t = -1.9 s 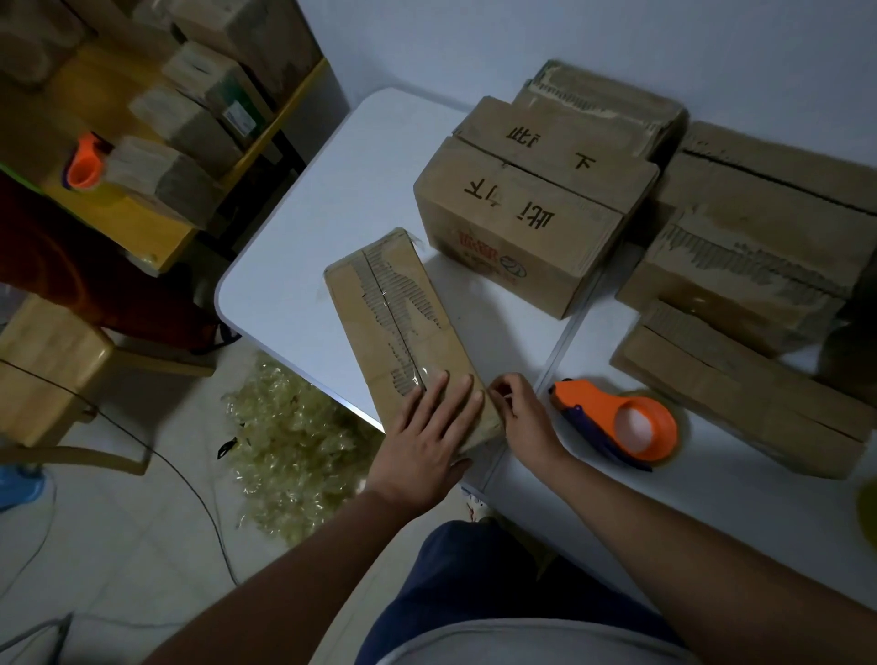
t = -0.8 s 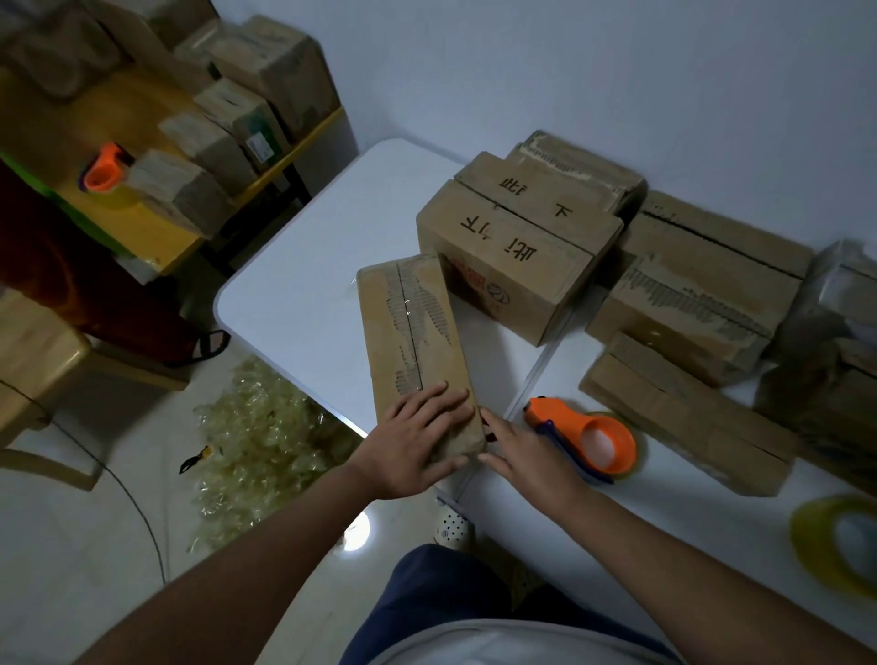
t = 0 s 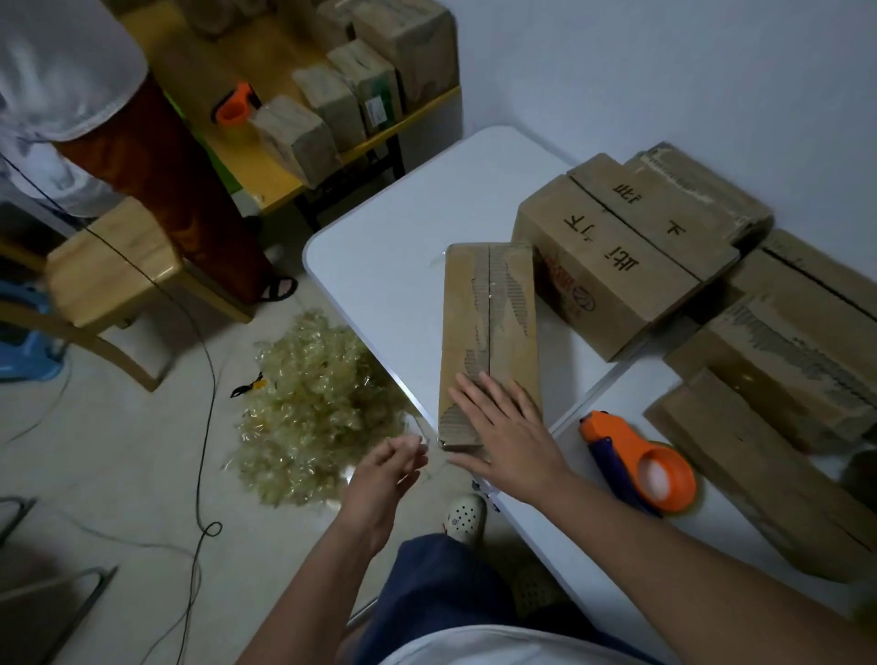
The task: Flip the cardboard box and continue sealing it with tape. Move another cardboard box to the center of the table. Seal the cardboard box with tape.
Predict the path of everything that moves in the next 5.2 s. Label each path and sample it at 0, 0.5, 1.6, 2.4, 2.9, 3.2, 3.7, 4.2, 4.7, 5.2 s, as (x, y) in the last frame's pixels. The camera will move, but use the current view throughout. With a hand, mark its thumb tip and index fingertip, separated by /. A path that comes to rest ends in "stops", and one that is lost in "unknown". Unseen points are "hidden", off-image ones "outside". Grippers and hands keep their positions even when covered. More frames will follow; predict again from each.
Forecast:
long cardboard box with torn surface: (489, 343) (491, 342) (495, 339) (500, 339) (444, 305) (422, 238) (476, 151) stops
cardboard box with black Chinese characters: (619, 254) (619, 254) (619, 254) (619, 254) (619, 254) (619, 254) (619, 254) (602, 259) (590, 285) (582, 345)
orange and blue tape dispenser: (639, 465) (639, 465) (639, 465) (639, 465) (639, 465) (639, 465) (639, 465) (636, 450) (697, 411) (633, 271)
left hand: (417, 440)/(423, 445) (428, 429)/(431, 434) (442, 442)/(452, 410) (516, 387)/(505, 342) (449, 350)/(449, 299) (431, 272)/(431, 228) (507, 169)/(511, 141) (565, 233)/(582, 195) (548, 260)/(572, 217) (548, 310)/(581, 271)
right hand: (450, 446)/(457, 384) (454, 442)/(457, 385) (456, 439)/(459, 382) (558, 413)/(562, 353) (610, 407)/(617, 368) (618, 341)/(642, 331) (644, 300)/(651, 314) (610, 448)/(650, 461) (679, 435)/(688, 434) (660, 267)/(641, 304)

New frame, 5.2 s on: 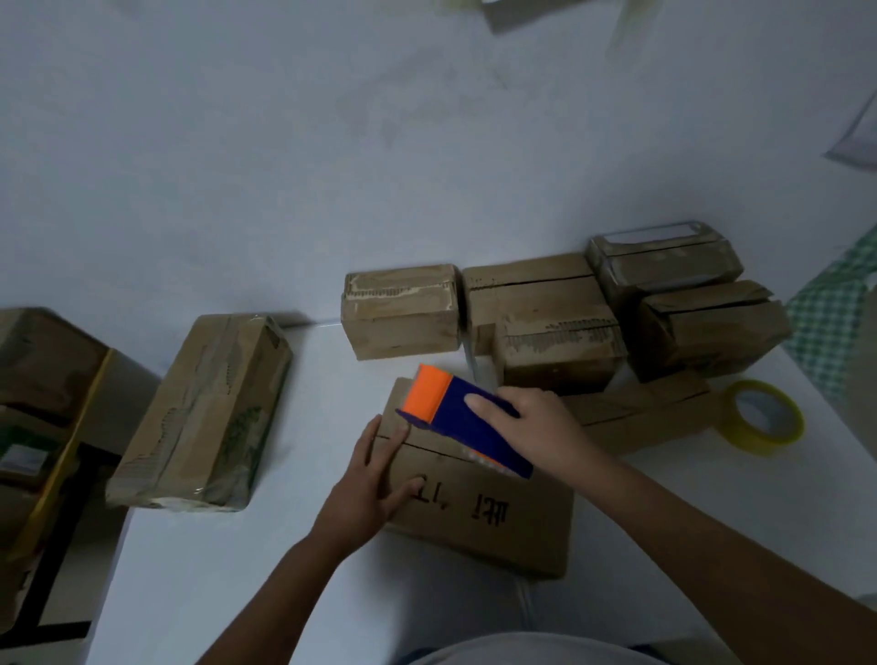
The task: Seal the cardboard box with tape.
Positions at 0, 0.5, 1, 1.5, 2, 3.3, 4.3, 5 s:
cardboard box with black Chinese characters: (473, 480) (461, 478) (461, 478) (461, 478) (461, 478) (475, 469) (402, 426) (404, 423)
orange and blue tape dispenser: (463, 421) (458, 435) (455, 434) (497, 442) (496, 450) (565, 472) (499, 451) (530, 481)
left hand: (420, 481)/(406, 425) (402, 391)/(420, 410) (400, 407)/(415, 411) (319, 396)/(328, 400) (352, 426)/(357, 425) (420, 402)/(401, 369) (409, 399)/(392, 361) (464, 431)/(457, 388)
right hand: (472, 396)/(483, 423) (466, 412)/(479, 432) (460, 409)/(474, 428) (484, 419)/(511, 437) (474, 427)/(512, 437) (533, 448)/(578, 459) (479, 427)/(520, 449) (522, 460)/(548, 482)

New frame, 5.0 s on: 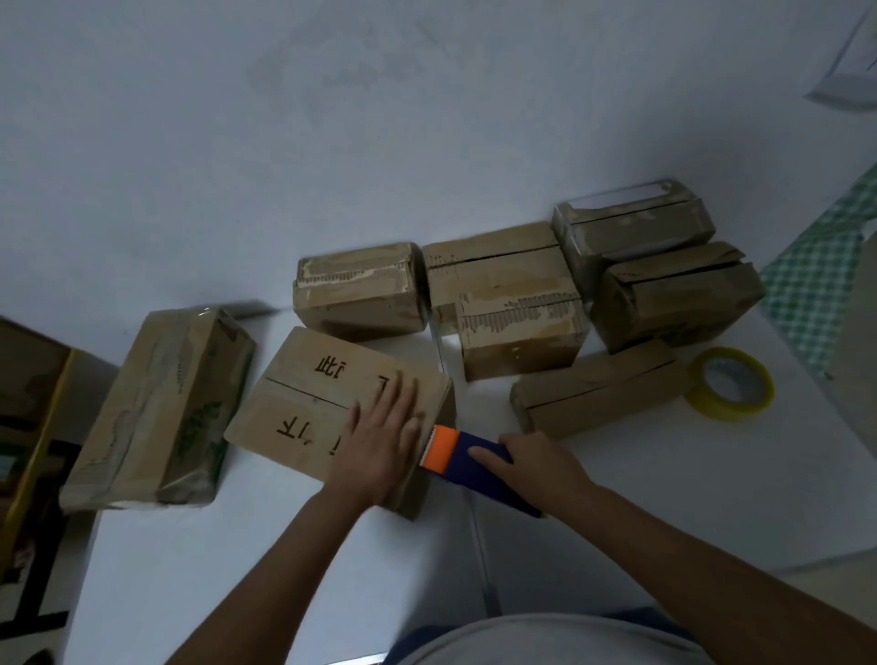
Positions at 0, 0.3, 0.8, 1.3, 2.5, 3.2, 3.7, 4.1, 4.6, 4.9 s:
cardboard box with black Chinese characters: (343, 418) (343, 418) (345, 418) (345, 418) (343, 419) (355, 417) (391, 398) stops
orange and blue tape dispenser: (478, 469) (496, 471) (533, 492) (502, 485) (526, 493) (527, 487) (476, 421) (477, 439) (482, 449) (473, 458)
left hand: (414, 420)/(407, 376) (419, 432)/(408, 385) (434, 426)/(415, 384) (440, 435)/(418, 389) (394, 511)/(394, 439) (365, 512)/(377, 447) (389, 478)/(411, 426) (408, 393)/(433, 406) (416, 414)/(431, 414) (378, 425)/(389, 429)
right hand: (473, 447)/(503, 466) (491, 453)/(524, 472) (527, 476)/(540, 464) (483, 459)/(508, 467) (402, 507)/(405, 504) (527, 504)/(535, 501) (511, 406)/(504, 405) (490, 400)/(505, 417) (475, 409)/(506, 433) (455, 427)/(496, 437)

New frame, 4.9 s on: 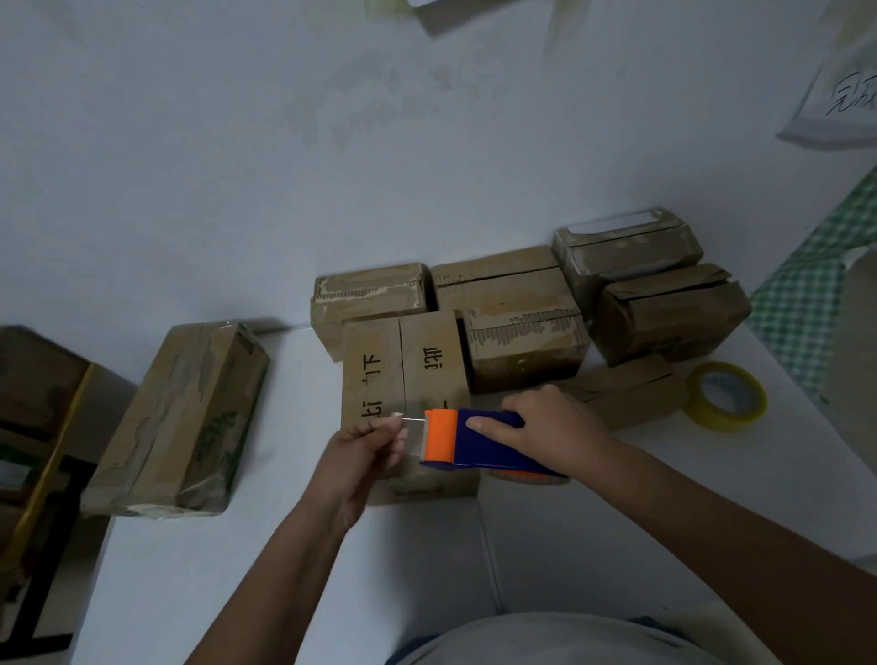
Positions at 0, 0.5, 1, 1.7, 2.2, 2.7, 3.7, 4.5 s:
orange and blue tape dispenser: (491, 443) (549, 450) (548, 451) (521, 464) (523, 473) (522, 470) (562, 477) (546, 473)
left hand: (395, 425)/(406, 429) (298, 473)/(301, 473) (302, 473)/(305, 471) (326, 459)/(297, 468) (282, 462)/(301, 472) (378, 430)/(383, 391) (447, 455)/(452, 413) (477, 452)/(479, 445)
right hand: (471, 422)/(507, 434) (528, 427)/(563, 435) (528, 431)/(563, 437) (494, 442)/(541, 452) (498, 446)/(541, 461) (496, 446)/(541, 460) (545, 457)/(580, 465) (520, 444)/(569, 453)

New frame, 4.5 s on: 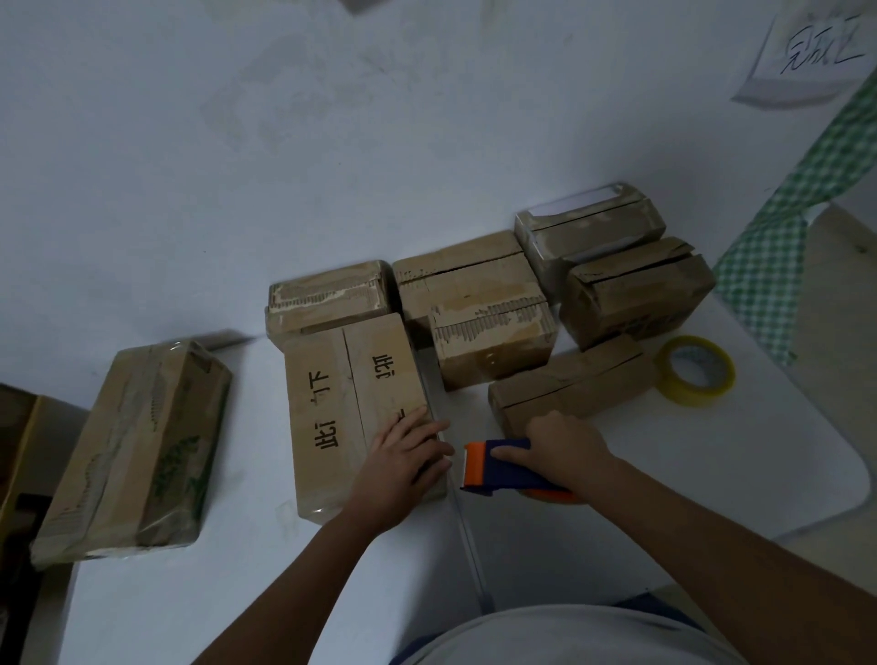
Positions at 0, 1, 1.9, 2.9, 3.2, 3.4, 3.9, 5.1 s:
orange and blue tape dispenser: (521, 470) (542, 474) stops
left hand: (446, 459)/(450, 450) (438, 464)/(444, 454) (405, 488)/(403, 432) (438, 494)/(410, 439) (414, 498)/(409, 436) (413, 497)/(409, 436) (412, 496)/(409, 436) (316, 416)/(328, 400)
right hand: (491, 446)/(540, 451) (502, 471)/(502, 475) (466, 463)/(460, 477) (468, 452)/(461, 466) (459, 450)/(454, 463) (444, 451)/(441, 461) (441, 457)/(441, 462) (389, 495)/(399, 417)

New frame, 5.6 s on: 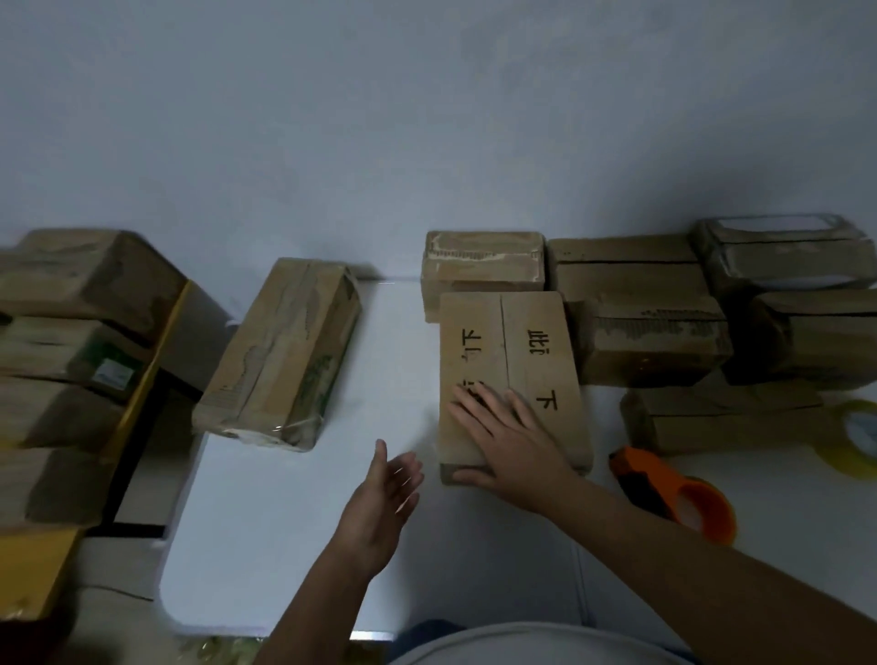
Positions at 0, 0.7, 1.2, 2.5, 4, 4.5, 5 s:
cardboard box with black Chinese characters: (510, 384) (512, 383) (513, 381) (516, 384) (464, 398) (505, 412) (512, 404)
left hand: (385, 445)/(418, 461) (408, 439)/(417, 441) (434, 425)/(439, 429) (446, 468)/(445, 414) (464, 441)/(468, 403) (487, 406)/(501, 370) (514, 498)/(524, 435)
right hand: (450, 469)/(455, 399) (447, 462)/(456, 399) (449, 457)/(459, 398) (448, 466)/(453, 396) (535, 362)/(552, 333) (594, 447)/(583, 440) (644, 511)/(673, 513)

